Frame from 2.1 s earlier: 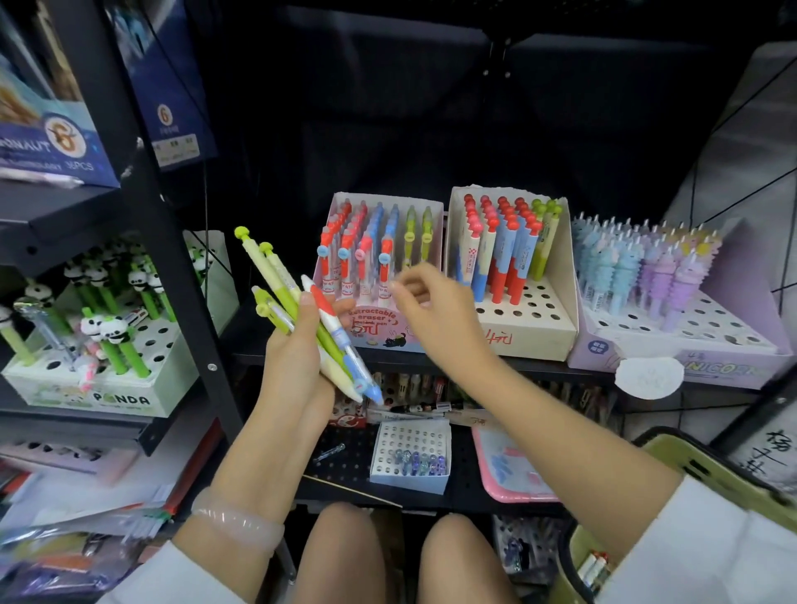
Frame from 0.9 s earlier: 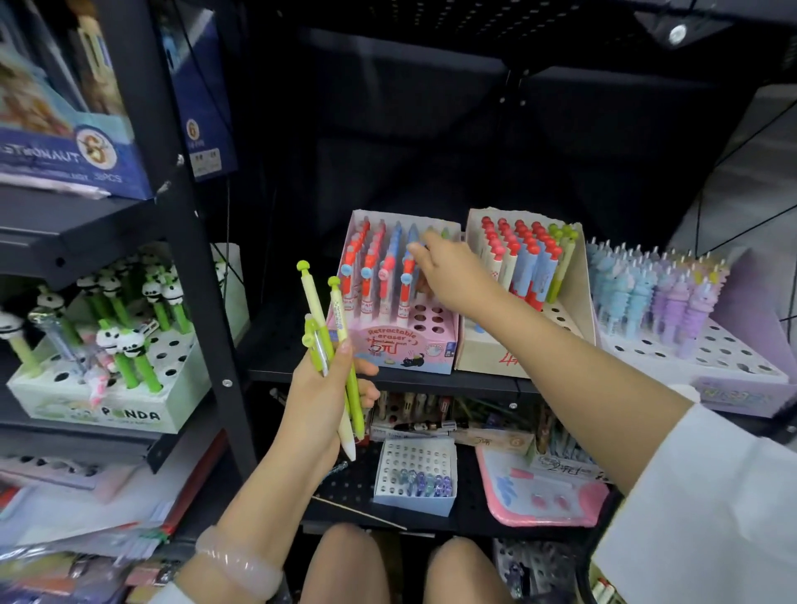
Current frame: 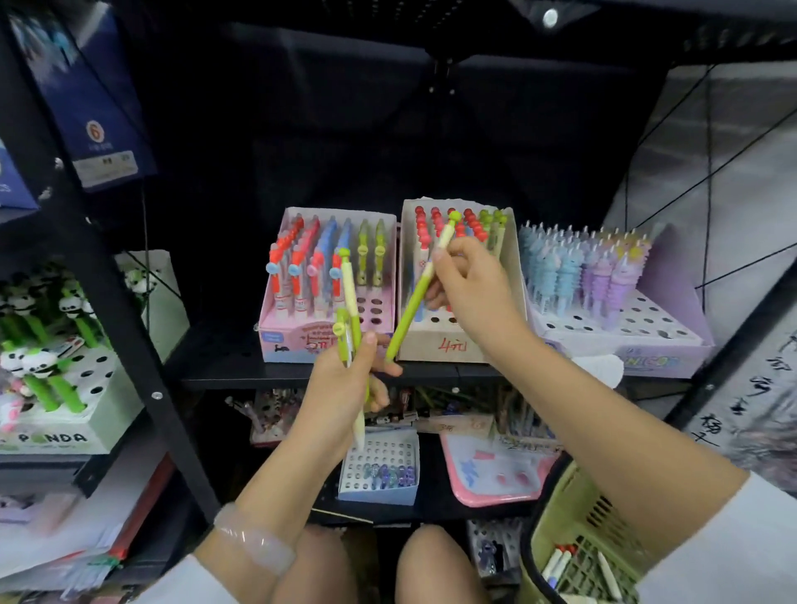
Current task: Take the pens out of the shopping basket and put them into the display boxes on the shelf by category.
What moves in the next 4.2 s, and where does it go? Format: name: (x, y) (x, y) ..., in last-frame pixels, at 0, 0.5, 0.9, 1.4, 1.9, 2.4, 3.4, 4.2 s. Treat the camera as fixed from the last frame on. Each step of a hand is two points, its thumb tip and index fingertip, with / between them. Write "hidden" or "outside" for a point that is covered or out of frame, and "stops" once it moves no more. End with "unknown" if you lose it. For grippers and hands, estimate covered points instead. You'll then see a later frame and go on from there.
green and cream ball-top pen: (421, 288) (514, 240) (490, 254) (503, 253) hidden hidden hidden hidden
green and cream ball-top pen: (354, 318) (398, 313) (395, 318) (435, 306) (520, 240) (504, 255) hidden hidden
green and white eraser pen: (351, 377) (378, 371) (375, 374) (414, 369) (397, 372) (389, 371) (373, 243) (360, 266)
left hand: (368, 328)/(388, 338) (401, 326)/(415, 328) (398, 331)/(414, 331) (437, 326)/(453, 324) (420, 340)/(420, 349) (392, 336)/(402, 341) (287, 317)/(292, 279) (259, 336)/(259, 303)
right hand: (435, 247)/(432, 260) (522, 214)/(528, 218) (490, 238)/(496, 236) (435, 294)/(433, 305) (520, 226)/(527, 232) (509, 244)/(515, 251) (382, 201)/(381, 202) (362, 242)/(368, 245)

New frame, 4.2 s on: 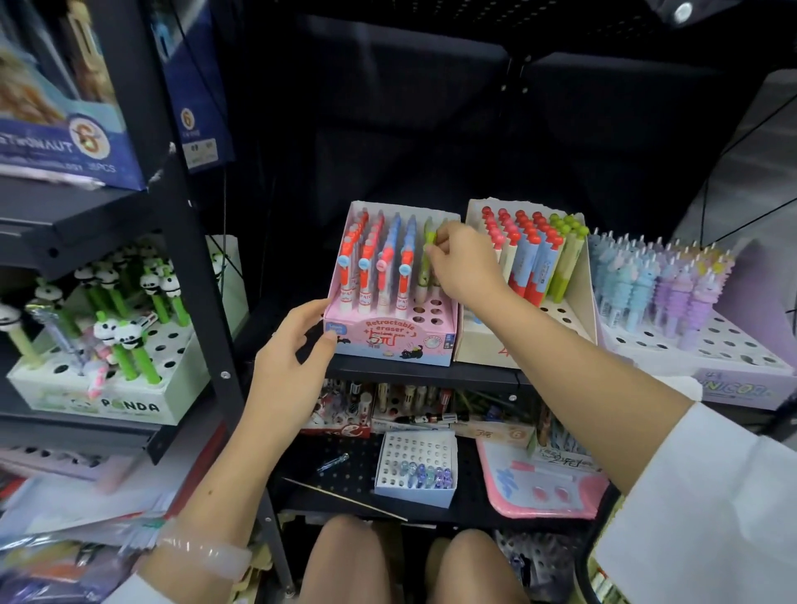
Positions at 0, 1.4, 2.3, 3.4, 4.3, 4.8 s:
green and cream ball-top pen: hidden hidden hidden (753, 548) (669, 418) (764, 252)
green and cream pen: hidden hidden hidden hidden (652, 429) (624, 359)
pink unicorn pen: hidden outside hidden (732, 543) (642, 401) (618, 327)
light blue unicorn pen: hidden hidden hidden outside (609, 517) hidden
green and cream ball-top pen: hidden hidden hidden (722, 559) (619, 432) (592, 349)
left hand: (332, 326)/(339, 294) outside outside (731, 548)/(715, 548) (653, 445)/(659, 465) (621, 363)/(634, 367)
right hand: (431, 240)/(435, 243) outside outside (712, 527)/(677, 501) (674, 403)/(668, 407) (776, 239)/(785, 248)

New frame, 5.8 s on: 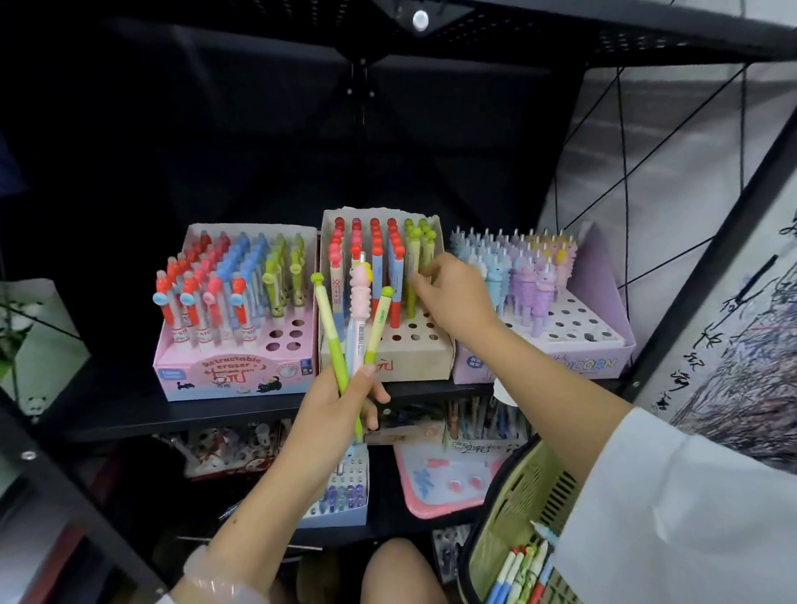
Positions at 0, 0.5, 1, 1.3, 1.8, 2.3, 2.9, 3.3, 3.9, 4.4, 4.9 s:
green and cream pen: (371, 352) (441, 265) (448, 257) (447, 259) (432, 269) hidden hidden hidden hidden hidden hidden
pink unicorn pen: (357, 321) (363, 320) (357, 329) (361, 332) (383, 323) (580, 251) (587, 263) (578, 267) stops
light blue unicorn pen: hidden hidden (345, 357) (349, 357) (369, 357) (461, 358) (472, 346) (466, 345) (457, 322) (456, 331) (524, 277)
green and cream ball-top pen: (337, 355) (341, 355) (329, 356) (332, 357) (354, 349) (449, 339) (458, 327) (454, 329) (386, 302) (395, 301) (400, 321)
left hand: (368, 359)/(383, 372) (373, 359)/(384, 371) (362, 364)/(369, 374) (366, 367)/(370, 381) (386, 359)/(392, 365) (476, 341)/(482, 344) (484, 331)/(488, 342) (472, 340)/(491, 335) (407, 314)/(423, 314) (408, 306)/(424, 313) (412, 327)/(425, 347)
right hand: (412, 269)/(424, 273) (449, 246)/(443, 259) (448, 242)/(453, 253) (448, 241)/(453, 253) (415, 279)/(417, 296) (587, 238)/(580, 251) (591, 261)/(595, 266) (580, 259)/(583, 254) (484, 306)/(489, 314) (445, 334)/(444, 316) (520, 269)/(539, 270)

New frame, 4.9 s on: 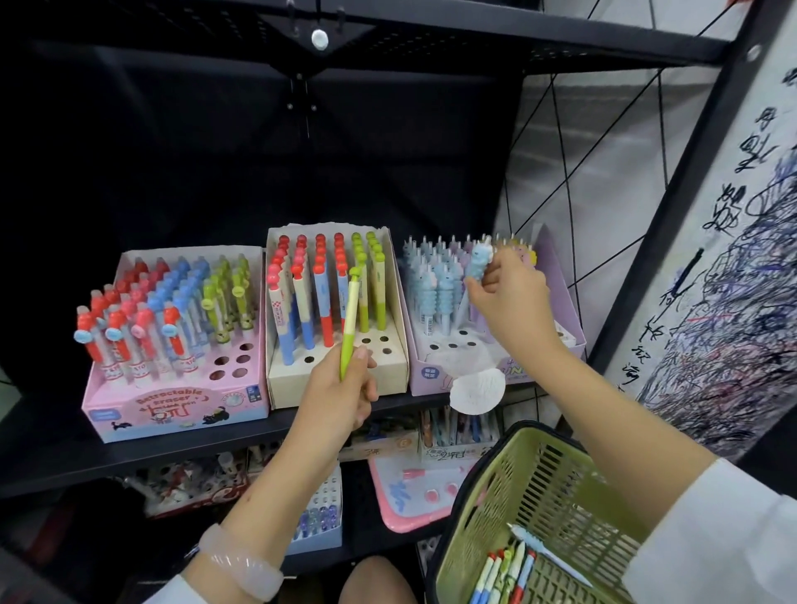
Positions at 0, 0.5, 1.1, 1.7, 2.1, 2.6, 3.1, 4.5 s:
green and cream ball-top pen: (347, 339) (351, 341) (354, 344) (374, 308) (382, 280) (364, 302) hidden hidden
white and blue pen with red top: hidden hidden hidden hidden hidden (480, 599) (480, 599) (518, 563)
light blue and red pen: (522, 578) (522, 578) (522, 578) (522, 578) (522, 578) (522, 578) (522, 578) (531, 527)
white and blue pen with red top: hidden hidden hidden hidden hidden (488, 601) (488, 601) (520, 559)
left hand: (360, 343)/(374, 363) (362, 348)/(377, 366) (366, 352)/(381, 370) (358, 361)/(369, 352) (335, 391)/(341, 363) (340, 410)/(347, 381) (518, 546)/(525, 520) (508, 532)/(515, 505)
right hand: (467, 276)/(484, 276) (463, 273)/(472, 227) (459, 288)/(465, 257) (373, 283)/(373, 297) (379, 261)/(386, 274) (366, 322)/(369, 308) (527, 572)/(511, 550) (508, 531)/(510, 527)

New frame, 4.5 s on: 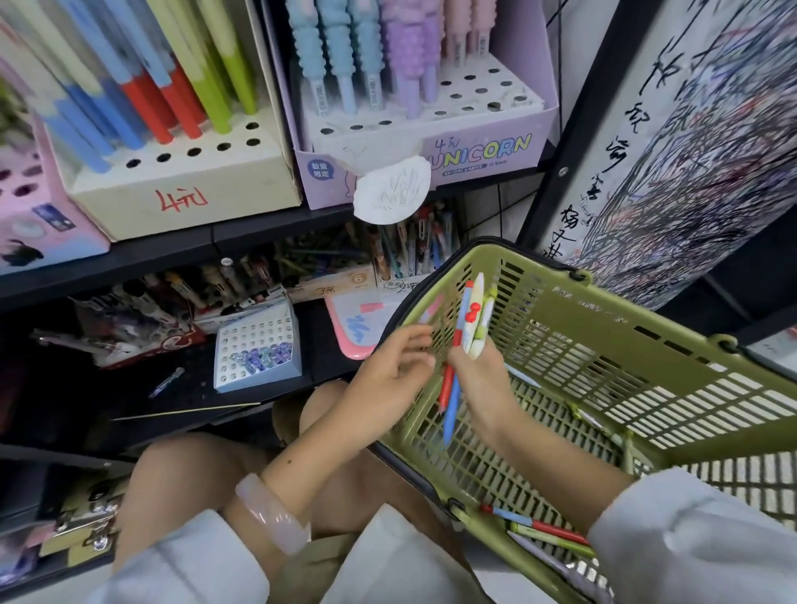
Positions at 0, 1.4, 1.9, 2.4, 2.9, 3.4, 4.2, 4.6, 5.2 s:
green and white eraser pen: (483, 324) outside outside outside outside outside outside hidden hidden
green and white eraser pen: (473, 318) outside outside outside outside outside outside outside outside
white and blue pen with red top: (458, 377) outside outside outside outside outside outside outside outside
light blue and red pen: (456, 346) outside outside outside outside outside outside outside outside
white and blue pen with red top: (461, 374) outside outside outside outside outside outside outside outside
left hand: (437, 353)/(445, 326) outside outside outside outside outside outside outside outside
right hand: (447, 351)/(448, 347) outside outside outside outside outside outside outside outside

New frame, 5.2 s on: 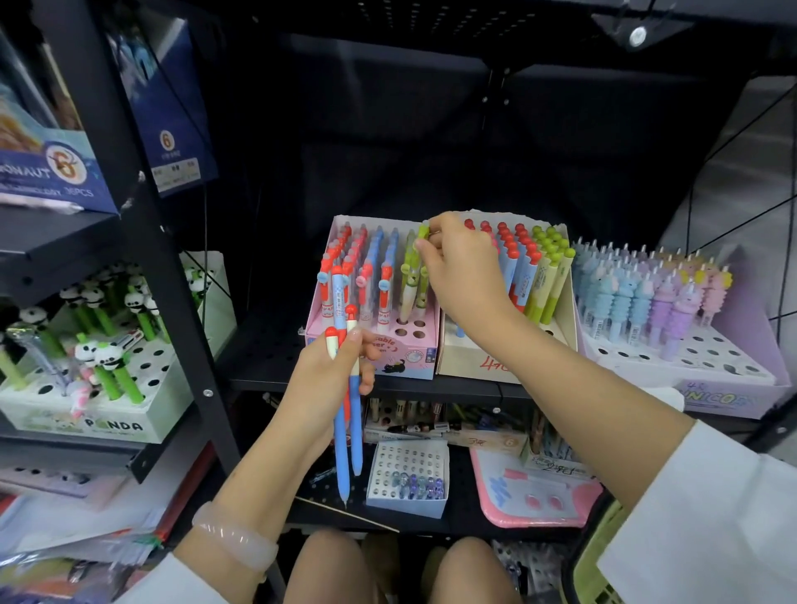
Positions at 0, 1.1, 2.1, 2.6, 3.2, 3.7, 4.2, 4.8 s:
white and blue pen with red top: (355, 392) (516, 295) (483, 298) (483, 298) (483, 298) (483, 298) (483, 298) hidden
light blue and red pen: (342, 336) (434, 343) (446, 340) (545, 276) (509, 297) (520, 298) (520, 298) hidden
white and blue pen with red top: (339, 417) (427, 410) (435, 410) (452, 409) (451, 401) (506, 360) (528, 304) (530, 302)
left hand: (358, 326)/(375, 341) (440, 323)/(450, 336) (448, 329)/(471, 332) (459, 336)/(474, 350) (445, 336)/(465, 352) (488, 321)/(493, 293) (476, 354)/(491, 338) (664, 533)/(686, 535)
right hand: (418, 231)/(426, 227) (556, 239)/(553, 248) (486, 281)/(498, 285) (544, 262)/(545, 268) (497, 310)/(504, 310) (486, 355)/(494, 356) (513, 313)/(521, 319) (688, 553)/(671, 546)

